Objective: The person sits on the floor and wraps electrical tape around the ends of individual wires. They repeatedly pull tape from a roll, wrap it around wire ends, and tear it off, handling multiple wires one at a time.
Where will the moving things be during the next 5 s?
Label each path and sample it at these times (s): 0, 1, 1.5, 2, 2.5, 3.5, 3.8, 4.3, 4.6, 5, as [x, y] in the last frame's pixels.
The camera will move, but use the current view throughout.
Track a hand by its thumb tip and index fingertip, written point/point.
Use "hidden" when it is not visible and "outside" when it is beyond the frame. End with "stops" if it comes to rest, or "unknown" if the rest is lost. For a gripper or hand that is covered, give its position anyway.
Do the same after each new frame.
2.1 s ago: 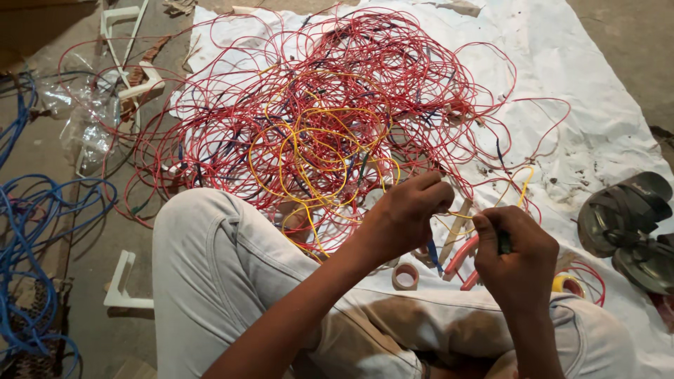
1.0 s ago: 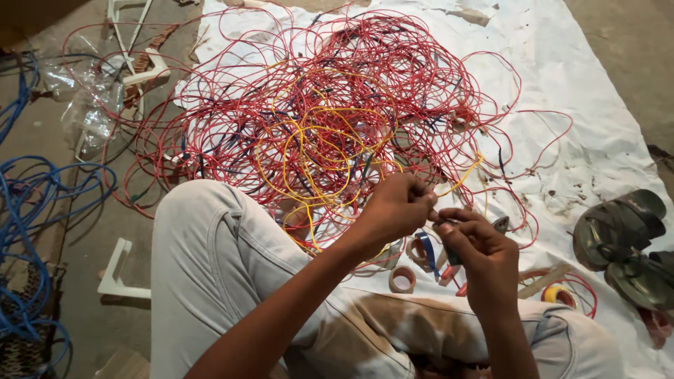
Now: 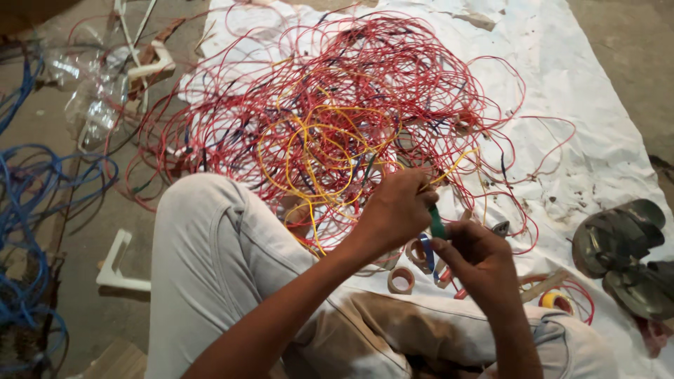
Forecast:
green electrical tape roll: [436, 223] [447, 215] [448, 229] [453, 217] [438, 216] [428, 216] [439, 210] [447, 223] [430, 223] [459, 220]
yellow wire: [438, 179] [456, 203] [452, 206] [460, 195] [452, 203] [450, 220] [451, 204] [428, 203] [439, 218] [457, 213]
left hand: [434, 192]/[425, 195] [432, 206]/[437, 197] [417, 208]/[417, 202] [441, 216]/[435, 205] [438, 203]/[425, 201] [433, 199]/[426, 195] [435, 193]/[425, 198] [415, 195]/[413, 193] [426, 206]/[420, 197] [436, 208]/[428, 204]
right hand: [438, 247]/[439, 240] [446, 225]/[446, 216] [469, 224]/[451, 224] [476, 209]/[497, 212] [451, 229]/[444, 224] [462, 218]/[470, 221] [439, 222]/[455, 209] [450, 236]/[445, 218] [415, 234]/[426, 212] [461, 220]/[497, 227]

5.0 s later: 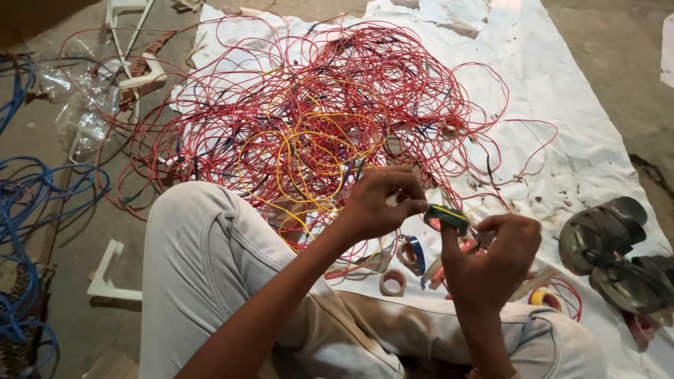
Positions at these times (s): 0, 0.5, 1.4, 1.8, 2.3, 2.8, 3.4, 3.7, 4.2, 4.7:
green electrical tape roll: [447, 219] [439, 212] [424, 229] [427, 236] [422, 225] [429, 216] [427, 246] [439, 247] [435, 215] [417, 209]
yellow wire: [444, 212] [441, 216] [425, 200] [435, 195] [441, 214] [411, 202] [438, 223] [421, 229] [438, 230] [432, 237]
left hand: [424, 208]/[416, 204] [425, 212]/[416, 206] [419, 215]/[409, 209] [424, 211]/[420, 205] [418, 205]/[415, 203] [397, 195]/[397, 196] [437, 244]/[414, 214] [437, 239]/[418, 217] [428, 238]/[443, 209] [438, 223]/[414, 227]
right hand: [449, 219]/[483, 225] [432, 230]/[452, 236] [430, 222]/[419, 226] [443, 226]/[449, 212] [441, 222]/[440, 224] [451, 245]/[448, 222] [447, 230]/[431, 242] [447, 240]/[450, 227] [442, 229]/[439, 233] [429, 241]/[424, 235]

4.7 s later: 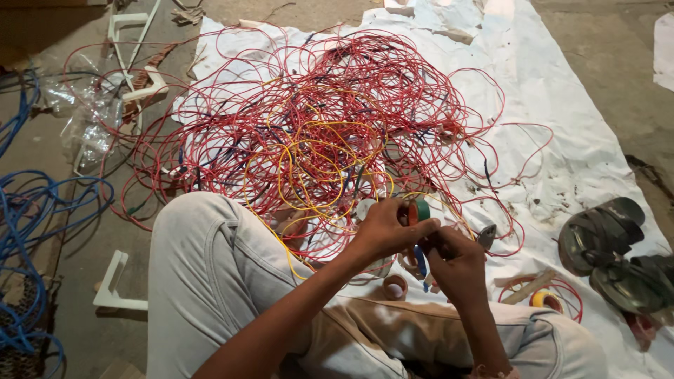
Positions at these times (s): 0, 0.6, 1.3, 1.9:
green electrical tape roll: [415, 213] [399, 218] [435, 228] [412, 216]
yellow wire: [430, 240] [426, 227] [446, 243] [428, 243]
left hand: [436, 226]/[412, 231] [417, 225]/[399, 222] [441, 252]/[434, 226] [435, 224]/[407, 229]
right hand: [428, 244]/[423, 239] [427, 240]/[429, 228] [445, 239]/[445, 233] [433, 247]/[430, 246]

